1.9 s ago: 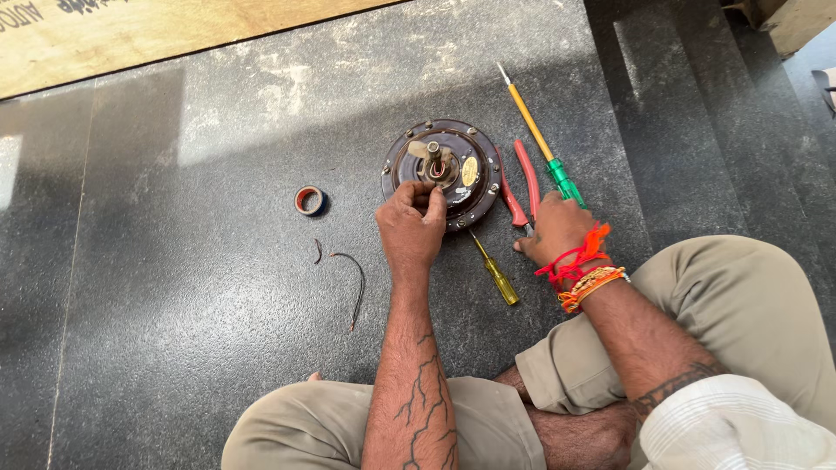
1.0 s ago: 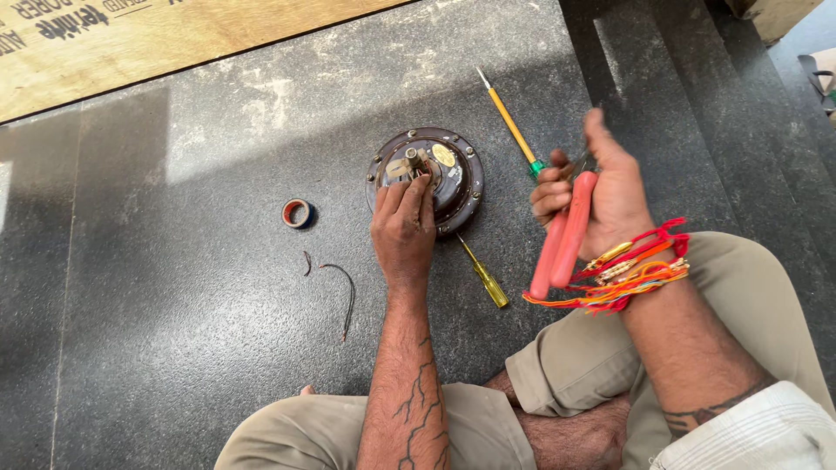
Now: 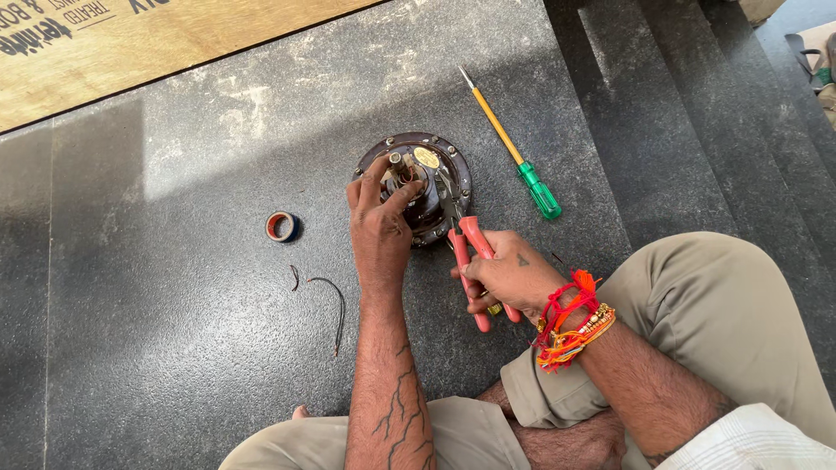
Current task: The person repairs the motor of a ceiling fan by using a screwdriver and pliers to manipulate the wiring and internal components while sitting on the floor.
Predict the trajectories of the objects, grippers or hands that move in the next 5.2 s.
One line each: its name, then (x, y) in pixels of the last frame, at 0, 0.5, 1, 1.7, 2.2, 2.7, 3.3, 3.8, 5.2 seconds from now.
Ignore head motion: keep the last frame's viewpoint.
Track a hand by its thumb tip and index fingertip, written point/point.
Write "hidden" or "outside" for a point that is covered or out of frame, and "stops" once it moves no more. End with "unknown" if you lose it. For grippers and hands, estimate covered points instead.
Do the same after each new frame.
red-handled pliers: (469, 242) (457, 232) (463, 221) (478, 211) (473, 213) (470, 210) (474, 213) (471, 229) (499, 197)
small yellow screwdriver: (492, 308) (492, 308) (492, 308) (492, 308) (492, 308) (492, 308) (492, 308) (492, 308) (461, 272)
round brown ceiling fan motor: (413, 188) (414, 188) (414, 188) (411, 189) (414, 188) (411, 188) (412, 189) (416, 197) (413, 208)
left hand: (398, 199)/(419, 182) (408, 191)/(417, 182) (431, 195)/(427, 175) (431, 185)/(424, 175) (433, 178)/(425, 171) (428, 182)/(422, 179) (464, 230)/(426, 184) (458, 225)/(421, 206) (424, 211)/(428, 198)
right hand: (468, 267)/(462, 269) (454, 262)/(453, 261) (444, 256)/(447, 245) (486, 240)/(495, 241) (475, 235)/(490, 249) (476, 235)/(493, 230) (480, 231)/(499, 234) (476, 252)/(486, 265) (463, 289)/(490, 261)

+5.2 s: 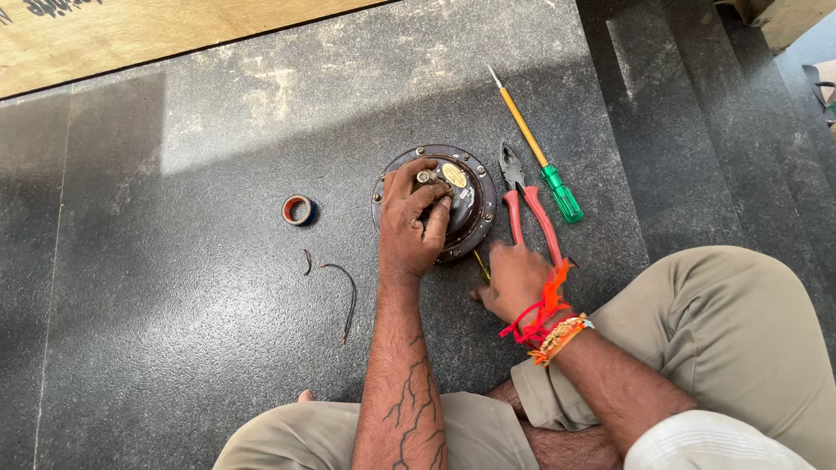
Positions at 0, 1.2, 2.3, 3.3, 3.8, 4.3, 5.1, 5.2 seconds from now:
small yellow screwdriver: (485, 269) (488, 195) (508, 202) (480, 217) (506, 201) (482, 212) (492, 204) (508, 196)
right hand: (476, 287)/(504, 260) (465, 209)/(467, 217) (475, 209)/(480, 201) (461, 211)/(467, 198) (485, 202)/(477, 198) (464, 213)/(473, 214) (470, 200)/(463, 219) (483, 195)/(469, 212)

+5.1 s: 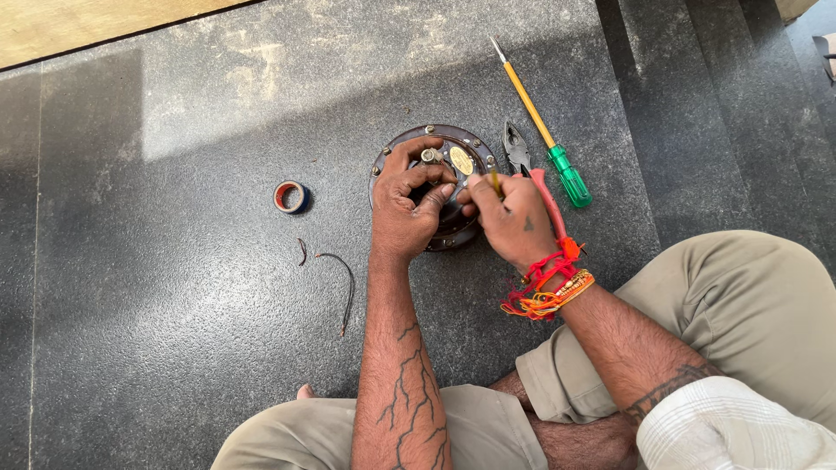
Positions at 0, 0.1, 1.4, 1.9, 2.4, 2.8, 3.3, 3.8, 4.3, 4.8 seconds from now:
small yellow screwdriver: (495, 184) (512, 175) (503, 187) (491, 186) (491, 190) (508, 189) (498, 194) (509, 189) (502, 188) (505, 176)
right hand: (471, 179)/(463, 199) (486, 174)/(470, 191) (472, 205)/(472, 183) (463, 195)/(471, 172) (472, 193)/(471, 192) (477, 198)/(483, 176) (463, 195)/(471, 180) (467, 200)/(474, 175) (471, 188)/(474, 186) (480, 184)/(470, 188)

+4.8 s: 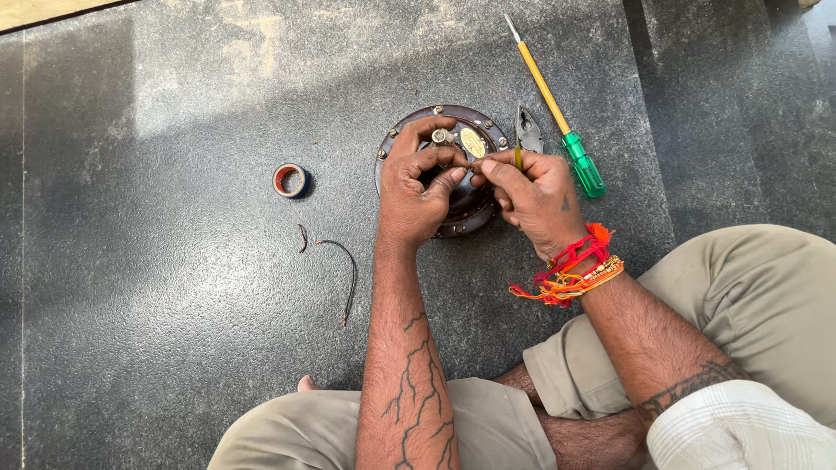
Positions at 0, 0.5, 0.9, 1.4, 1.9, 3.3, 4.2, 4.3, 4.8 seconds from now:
small yellow screwdriver: (519, 158) (517, 163) (514, 167) (498, 174) (483, 171) (518, 157) stops
left hand: (466, 173)/(467, 163) (465, 175)/(466, 164) (465, 173)/(467, 164) (464, 176)/(465, 163) (465, 175)/(466, 162) (454, 180)/(450, 171) (441, 175)/(426, 173) (441, 174)/(424, 173) (442, 173)/(425, 179)
right hand: (492, 166)/(481, 169) (482, 171)/(479, 172) (477, 176)/(477, 169) (472, 176)/(480, 167) (473, 175)/(483, 166) (492, 172)/(507, 155) stops

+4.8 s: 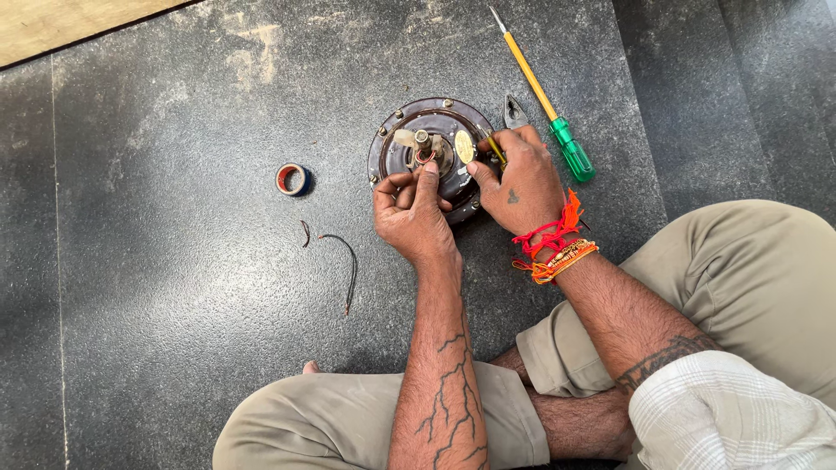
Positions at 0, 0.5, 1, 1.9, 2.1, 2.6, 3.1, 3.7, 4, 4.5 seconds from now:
small yellow screwdriver: (498, 150) (477, 165) (488, 161) (485, 162) (484, 166) (462, 158) (461, 159) (458, 157) (459, 156) (455, 164)
right hand: (471, 167)/(489, 149) (486, 182)/(483, 155) (476, 169)/(482, 152) (471, 172)/(477, 155) (468, 176)/(476, 158) (473, 161)/(475, 159) (472, 164)/(474, 162) (466, 162)/(470, 156) (467, 163)/(472, 161) (460, 173)/(467, 165)

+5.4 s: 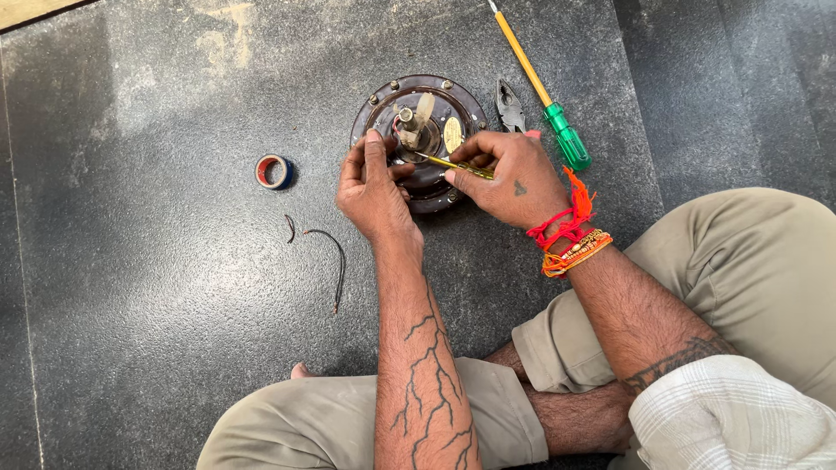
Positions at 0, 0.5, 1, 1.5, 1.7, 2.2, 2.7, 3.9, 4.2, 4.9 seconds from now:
small yellow screwdriver: (457, 166) (466, 160) (454, 166) (455, 146) (456, 141) (456, 155) (440, 159) (439, 146) (446, 140) (454, 137)
left hand: (373, 138)/(377, 137) (391, 147)/(395, 144) (401, 151)/(409, 156) (403, 147)/(411, 151) (402, 155)/(406, 157) (407, 156)/(390, 128) (403, 156)/(404, 138) (404, 156)/(395, 129) (404, 159)/(394, 125) (396, 141)/(386, 130)
right hand: (449, 181)/(460, 161) (458, 171)/(464, 156) (459, 179)/(466, 161) (432, 168)/(439, 135) (433, 165)/(439, 131) (430, 191)/(442, 165) (421, 170)/(428, 151) (424, 162)/(421, 118) (425, 153)/(433, 125) (431, 149)/(437, 121)

